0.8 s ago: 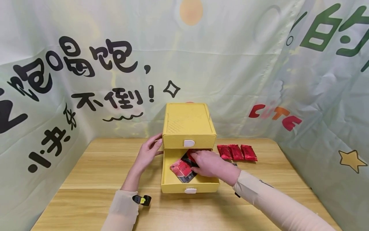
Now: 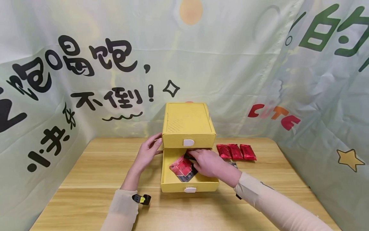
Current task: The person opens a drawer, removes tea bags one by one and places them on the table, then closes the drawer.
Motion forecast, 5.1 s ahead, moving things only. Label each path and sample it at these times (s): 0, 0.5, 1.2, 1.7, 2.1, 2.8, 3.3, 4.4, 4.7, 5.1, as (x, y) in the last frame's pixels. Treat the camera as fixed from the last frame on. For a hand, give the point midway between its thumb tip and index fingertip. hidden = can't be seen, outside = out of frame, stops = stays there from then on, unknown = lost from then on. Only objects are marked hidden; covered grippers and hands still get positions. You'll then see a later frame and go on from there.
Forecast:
red and black tea bag: (190, 157) (191, 155) (201, 155) (209, 156) (216, 158) (230, 160) (237, 161) (245, 167) stops
right hand: (194, 159) (196, 157) (204, 156) (214, 157) (223, 159) (238, 162) (245, 164) (255, 170) stops

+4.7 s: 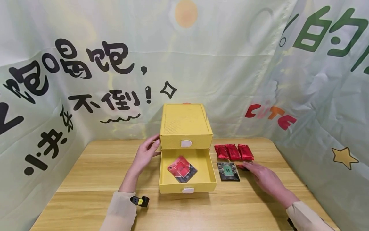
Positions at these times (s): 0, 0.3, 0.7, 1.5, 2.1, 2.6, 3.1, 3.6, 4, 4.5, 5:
right hand: (253, 171) (251, 172) (249, 175) (249, 176) (244, 165) (230, 160) (209, 162) (197, 166) (189, 170) (183, 174) (185, 174)

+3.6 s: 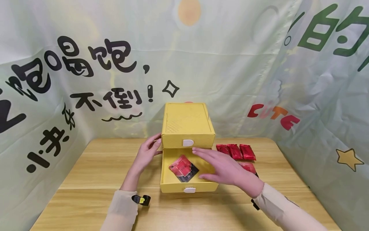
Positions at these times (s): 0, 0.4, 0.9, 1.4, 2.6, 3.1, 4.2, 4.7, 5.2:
red and black tea bag: (184, 169) (184, 169) (183, 170) (182, 171) (181, 171) (183, 170) (197, 161) (211, 158) (223, 159)
right hand: (199, 166) (190, 170) (185, 174) (186, 174) (186, 170) (188, 169) (203, 162) (216, 158) (234, 160)

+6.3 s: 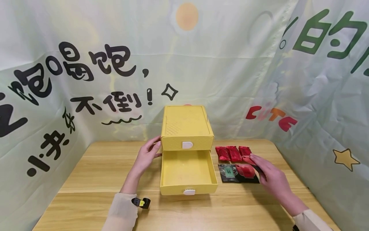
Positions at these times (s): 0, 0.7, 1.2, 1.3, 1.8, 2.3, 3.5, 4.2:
red and black tea bag: (251, 162) (262, 166) (262, 167) (262, 167) (260, 169) (262, 173) (266, 173) (266, 173)
right hand: (260, 164) (271, 169) (273, 171) (273, 171) (269, 172) (267, 175) (260, 165) (240, 165)

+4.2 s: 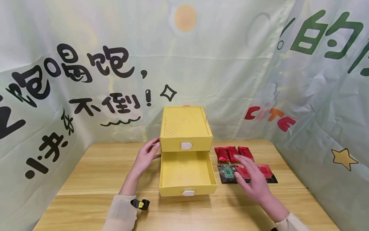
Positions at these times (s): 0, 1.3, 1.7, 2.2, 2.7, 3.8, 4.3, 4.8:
yellow drawer with white handle: (188, 177) (188, 177) (187, 177) (187, 177) (187, 175) (186, 169) (186, 164) (186, 160)
right hand: (239, 166) (195, 196) (189, 200) (190, 198) (188, 195) (188, 180) (188, 172) (188, 164)

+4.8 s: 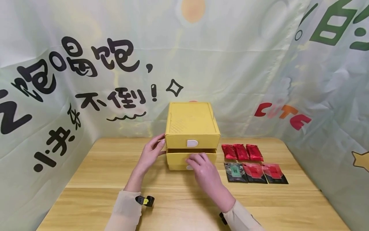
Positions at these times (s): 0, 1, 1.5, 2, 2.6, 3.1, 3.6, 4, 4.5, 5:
yellow drawer with white handle: (189, 167) (189, 167) (189, 167) (189, 167) (190, 166) (190, 170) (191, 176) (191, 181) (191, 186) (192, 186)
right hand: (193, 163) (193, 159) (192, 166) (195, 169) (195, 170) (194, 176) (193, 185) (194, 197) (194, 207) (196, 179)

